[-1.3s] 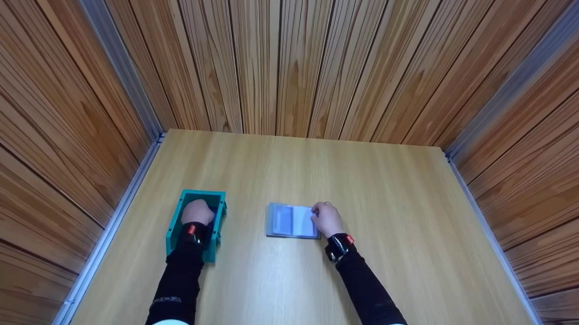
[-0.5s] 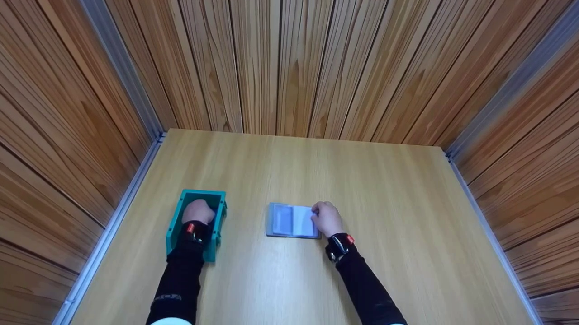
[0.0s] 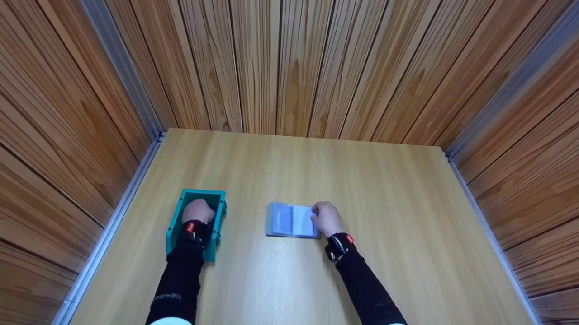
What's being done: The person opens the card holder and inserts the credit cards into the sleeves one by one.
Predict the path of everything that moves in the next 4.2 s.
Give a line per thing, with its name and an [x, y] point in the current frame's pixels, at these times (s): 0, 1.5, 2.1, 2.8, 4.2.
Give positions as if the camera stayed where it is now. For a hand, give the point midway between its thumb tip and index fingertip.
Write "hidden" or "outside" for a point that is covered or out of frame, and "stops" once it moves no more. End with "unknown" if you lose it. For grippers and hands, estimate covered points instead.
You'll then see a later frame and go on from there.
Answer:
blue credit card: hidden hidden [212, 213] [210, 192] [211, 192]
left hand: [213, 215] [211, 212] [210, 212] [207, 211] [208, 184]

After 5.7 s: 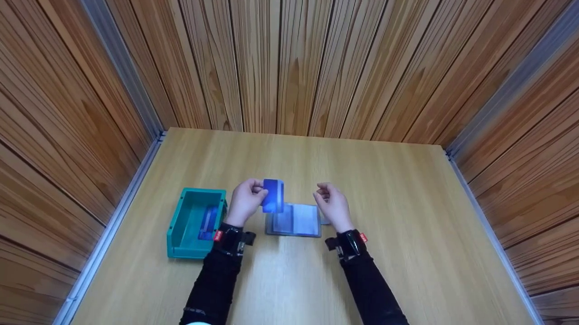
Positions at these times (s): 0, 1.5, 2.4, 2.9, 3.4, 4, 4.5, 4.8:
blue credit card: [273, 196] [295, 200] [299, 203] [303, 206] [304, 209] [302, 214] stops
left hand: [269, 190] [291, 195] [285, 198] [277, 204] [274, 209] [275, 219] stops
right hand: [321, 191] [307, 193] [311, 196] [315, 199] [315, 204] [313, 208] stops

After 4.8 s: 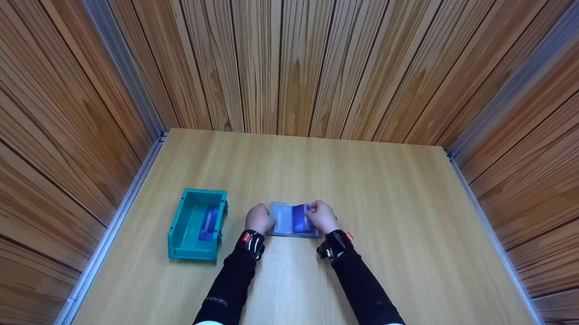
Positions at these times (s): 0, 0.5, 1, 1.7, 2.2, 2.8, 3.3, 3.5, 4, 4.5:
blue credit card: [302, 218] [300, 218] [298, 218] [292, 218] [287, 218] [283, 218] stops
right hand: [312, 211] [310, 212] [308, 211] [304, 213] [301, 213] [297, 213] [299, 211] [305, 208] [316, 205] [321, 207]

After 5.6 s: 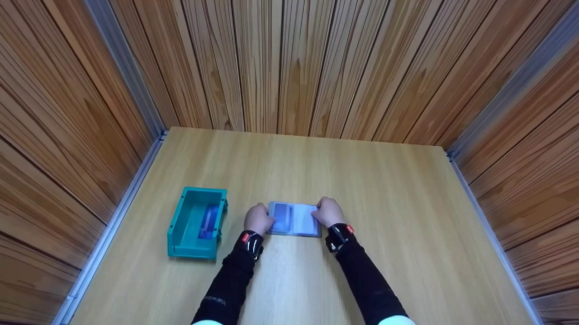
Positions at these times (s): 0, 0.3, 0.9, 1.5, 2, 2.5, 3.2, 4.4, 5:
left hand: [275, 219] [275, 219] [274, 214] [273, 206] [266, 202] [252, 193] [232, 189] [212, 201] [212, 209]

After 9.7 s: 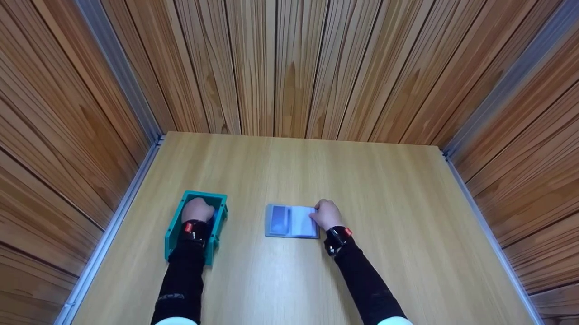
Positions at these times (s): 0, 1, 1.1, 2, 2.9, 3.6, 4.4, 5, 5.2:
blue credit card: hidden [213, 218] [213, 218] [212, 215] [207, 215] [204, 206] [218, 199] [241, 205] [246, 206]
left hand: [212, 211] [211, 212] [211, 211] [207, 208] [205, 204] [201, 196] [216, 188] [238, 194] [244, 196]

